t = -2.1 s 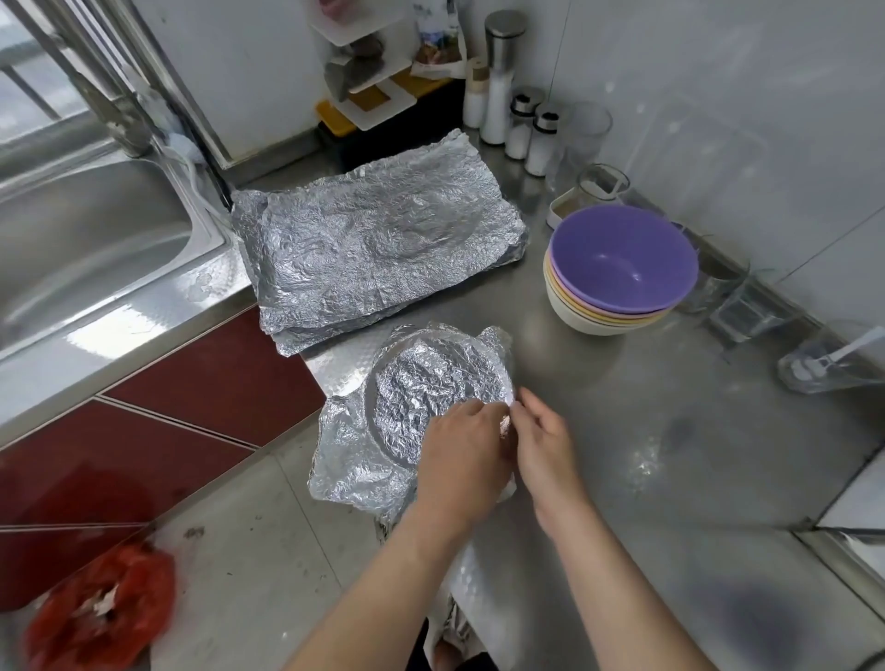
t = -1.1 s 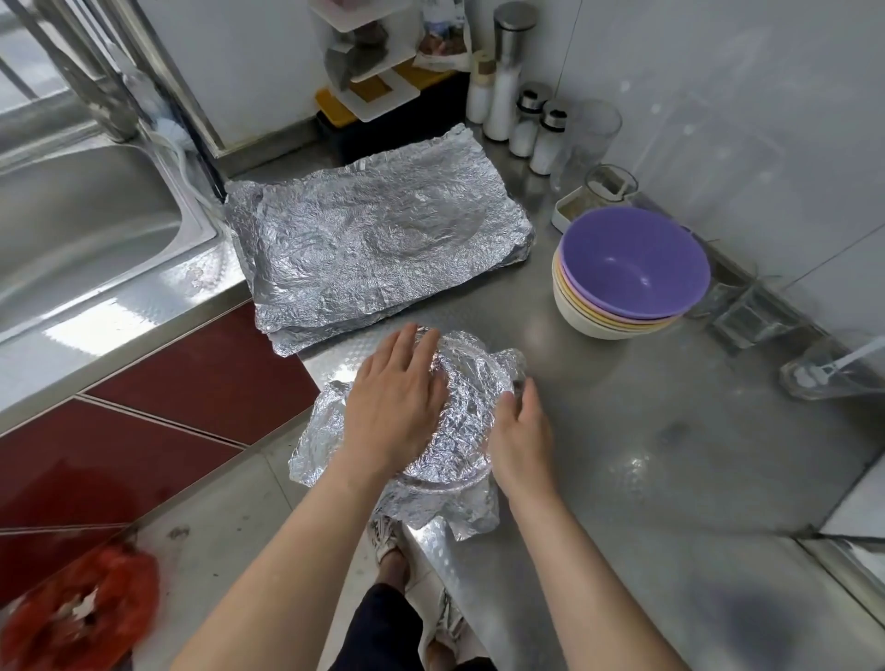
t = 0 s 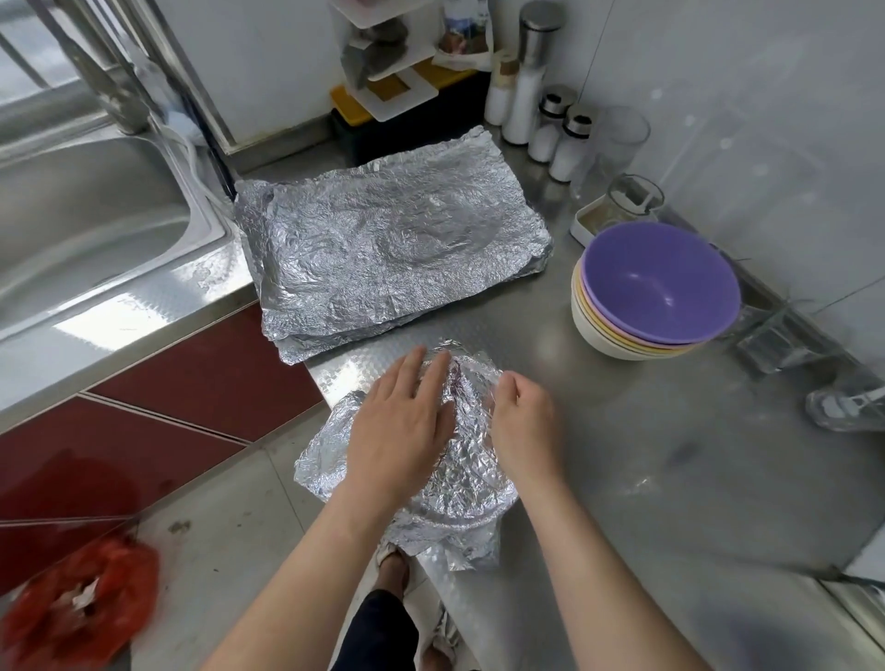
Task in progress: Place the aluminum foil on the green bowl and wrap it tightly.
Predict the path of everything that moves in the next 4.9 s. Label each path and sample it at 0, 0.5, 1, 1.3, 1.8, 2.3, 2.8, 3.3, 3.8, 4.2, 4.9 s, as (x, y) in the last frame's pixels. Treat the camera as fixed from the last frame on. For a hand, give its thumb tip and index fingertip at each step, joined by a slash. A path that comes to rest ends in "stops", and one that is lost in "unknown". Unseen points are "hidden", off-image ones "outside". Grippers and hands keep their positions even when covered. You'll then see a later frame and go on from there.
foil-covered bowl: (449, 443) (455, 449) (446, 471) (452, 476) (456, 479) (457, 478) (453, 480) (470, 467) (467, 464) (467, 467) (444, 381)
left hand: (449, 400)/(437, 354) (446, 391)/(439, 355) (457, 387)/(471, 366) (463, 390)/(468, 380) (477, 394)/(479, 383) (480, 397)/(482, 387) (486, 397)/(481, 397) (478, 372)/(468, 384) (473, 365)/(459, 388) (498, 381)/(489, 381) (400, 418)/(355, 359)
right hand: (509, 373)/(502, 407) (479, 372)/(485, 347) (503, 412)/(489, 413) (502, 379)/(500, 405) (484, 364)/(471, 388) (488, 381)/(467, 389) (491, 396)/(488, 425) (527, 396)/(511, 402) (519, 392)/(508, 410) (507, 390)/(494, 388) (525, 369)/(532, 339)

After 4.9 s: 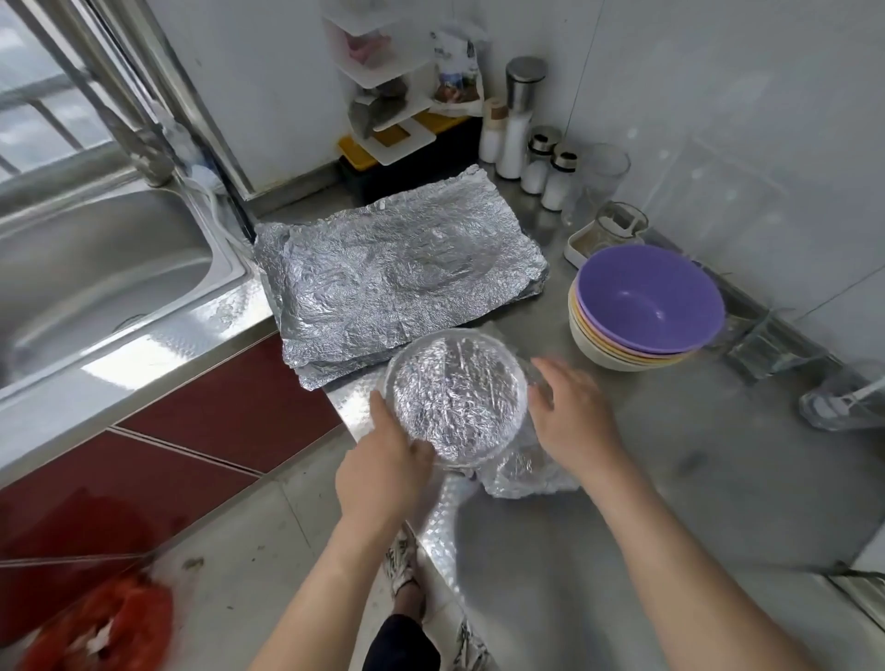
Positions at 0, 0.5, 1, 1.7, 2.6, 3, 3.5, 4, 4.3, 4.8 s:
foil-covered bowl: (455, 397) (456, 410) (466, 434) (471, 438) (475, 487) (472, 486) (464, 469) (463, 475) (461, 464) (464, 467)
left hand: (416, 433)/(373, 381) (390, 409)/(386, 399) (413, 404)/(406, 367) (483, 367)/(505, 338) (487, 409)/(491, 399) (475, 401)/(471, 382) (482, 392)/(479, 376) (478, 395)/(483, 365) (417, 398)/(411, 360) (414, 405)/(424, 378)
right hand: (530, 383)/(535, 355) (525, 397)/(518, 399) (533, 400)/(526, 404) (556, 387)/(560, 376) (504, 390)/(499, 414) (490, 394)/(487, 382) (509, 409)/(496, 426) (489, 373)/(476, 398) (478, 383)/(492, 368) (507, 407)/(494, 427)

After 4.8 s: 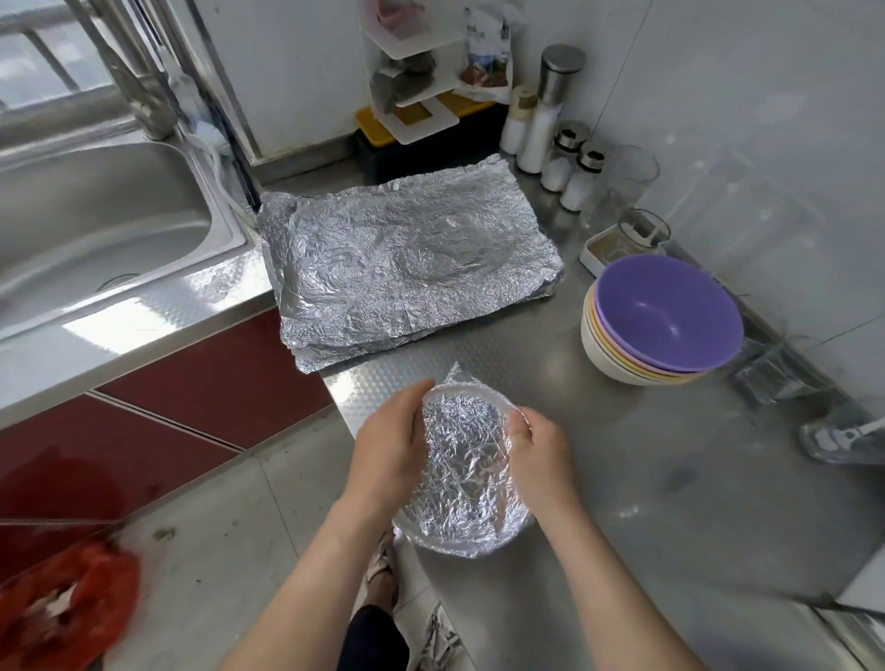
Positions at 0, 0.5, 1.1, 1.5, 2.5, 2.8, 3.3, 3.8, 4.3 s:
foil-covered bowl: (463, 469) (461, 472) (464, 481) (466, 482) (467, 471) (467, 468) (482, 482) (503, 476) (576, 480)
left hand: (418, 400)/(430, 373) (458, 375)/(451, 389) (421, 409)/(436, 379) (433, 395)/(435, 368) (402, 409)/(415, 389) (402, 400)/(410, 382) (416, 403)/(413, 378) (429, 422)/(452, 426) (515, 430)/(538, 425)
right hand: (513, 411)/(498, 431) (490, 389)/(487, 411) (453, 372)/(467, 404) (458, 391)/(449, 389) (518, 395)/(500, 421) (521, 398)/(516, 386) (586, 417)/(581, 406) (557, 404)/(552, 390) (629, 438)/(610, 415)

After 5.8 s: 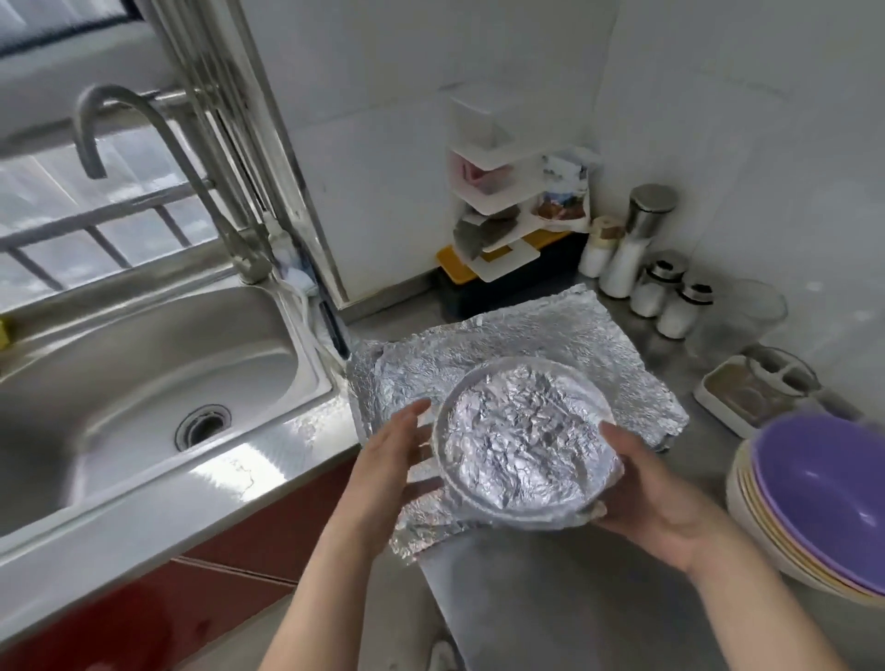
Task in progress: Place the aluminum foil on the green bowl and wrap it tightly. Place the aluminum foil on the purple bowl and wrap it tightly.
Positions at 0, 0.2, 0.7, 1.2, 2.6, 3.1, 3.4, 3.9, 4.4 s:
foil-covered bowl: (526, 440) (515, 352) (447, 334) (404, 313) (398, 304) stops
single aluminum foil sheet: (512, 346) (481, 433) (549, 421) (481, 360) (481, 360) (510, 419) (489, 397) (480, 415) (515, 442)
stack of aluminum foil sheets: (512, 349) (481, 439) (549, 427) (481, 364) (481, 364) (518, 439) (504, 422) (503, 439) (485, 517)
left hand: (418, 415)/(439, 401) (434, 450)/(443, 418) (465, 494)/(495, 480) (362, 322)/(348, 317) (370, 357)/(382, 340) (404, 425)/(404, 397) (384, 404)/(380, 376) (390, 438)/(364, 413) (418, 413)/(392, 361)
right hand: (597, 437)/(555, 425) (564, 352)/(537, 364) (481, 330)/(476, 353) (417, 322)/(426, 324) (498, 335)/(516, 318) (606, 502)/(665, 483) (594, 491)/(640, 462) (606, 497)/(639, 479) (560, 625)/(578, 496)

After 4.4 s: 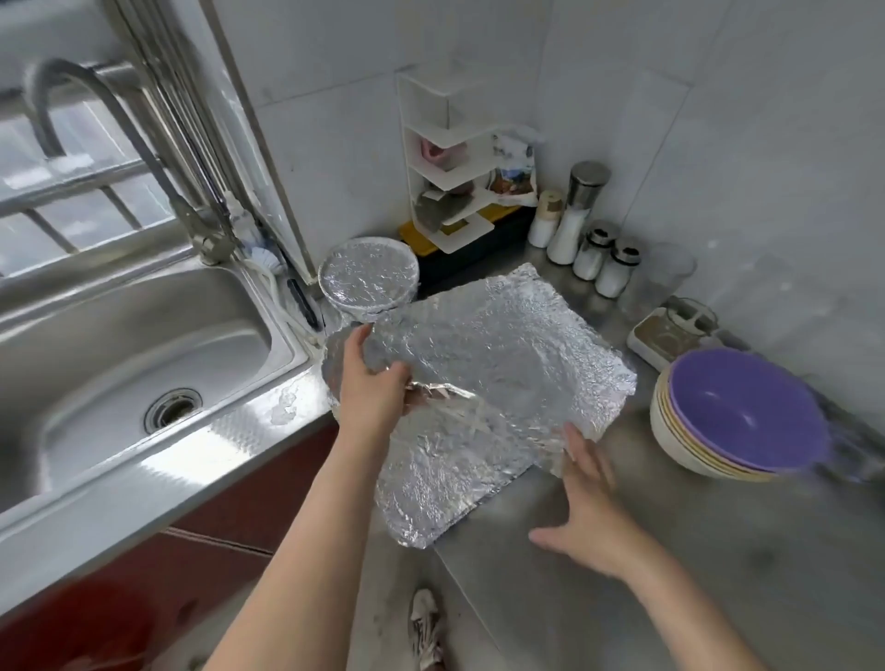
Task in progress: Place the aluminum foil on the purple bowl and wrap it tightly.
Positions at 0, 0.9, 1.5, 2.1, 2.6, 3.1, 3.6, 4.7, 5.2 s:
single aluminum foil sheet: (491, 362) (525, 310) outside outside outside (607, 614) (574, 542) (592, 552) (600, 560)
stack of aluminum foil sheets: (463, 450) (450, 408) (494, 383) stops
left hand: (400, 367)/(373, 324) (368, 398)/(308, 361) (428, 344)/(407, 323) (421, 423)/(422, 433) (429, 500)/(430, 494) (446, 628)/(461, 613) (473, 628)/(475, 630) (471, 645)/(446, 632) (461, 620)/(432, 588)
right hand: (529, 527)/(539, 422) (573, 353)/(568, 362) (771, 279)/(737, 286) (732, 351)/(716, 349) (767, 453)/(780, 431) (685, 598)/(672, 592) (656, 592)/(653, 570) (657, 546)/(688, 580) (654, 545)/(688, 591)

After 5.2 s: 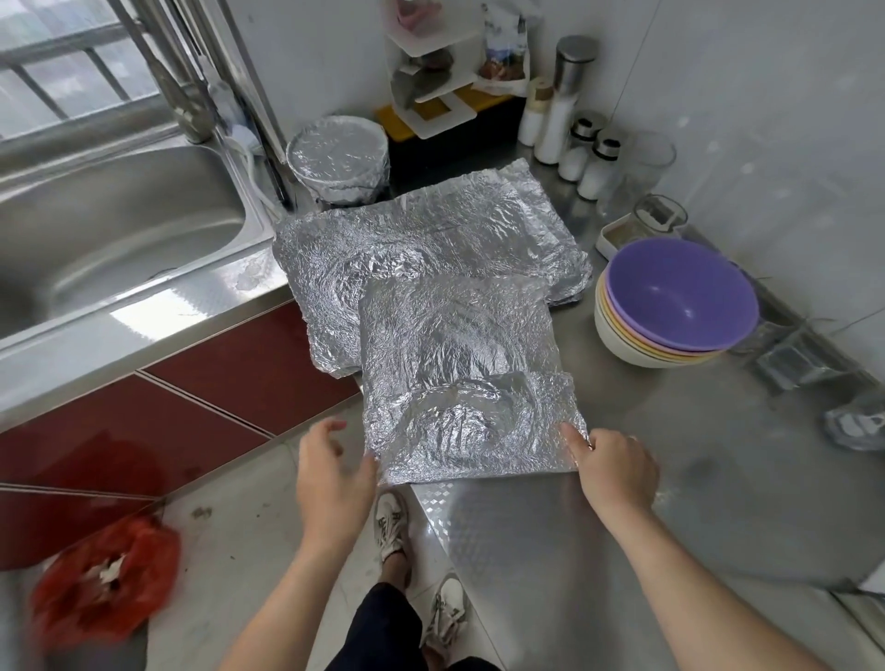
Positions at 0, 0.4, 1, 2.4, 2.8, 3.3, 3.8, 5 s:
single aluminum foil sheet: (467, 380) (460, 382) (487, 376) (469, 395) (472, 391) (474, 384) (469, 392) (486, 399)
left hand: (374, 454)/(351, 425) (437, 420)/(396, 368) (393, 384)/(380, 381) (407, 474)/(371, 419) (397, 471)/(357, 415) (472, 434)/(464, 395) (482, 443)/(462, 396) (405, 465)/(407, 434)
right hand: (568, 420)/(591, 461) (569, 408)/(586, 443) (582, 400)/(595, 430) (565, 395)/(580, 410) (570, 394)/(588, 408) (471, 429)/(473, 392) (531, 430)/(549, 383) (444, 449)/(465, 400)

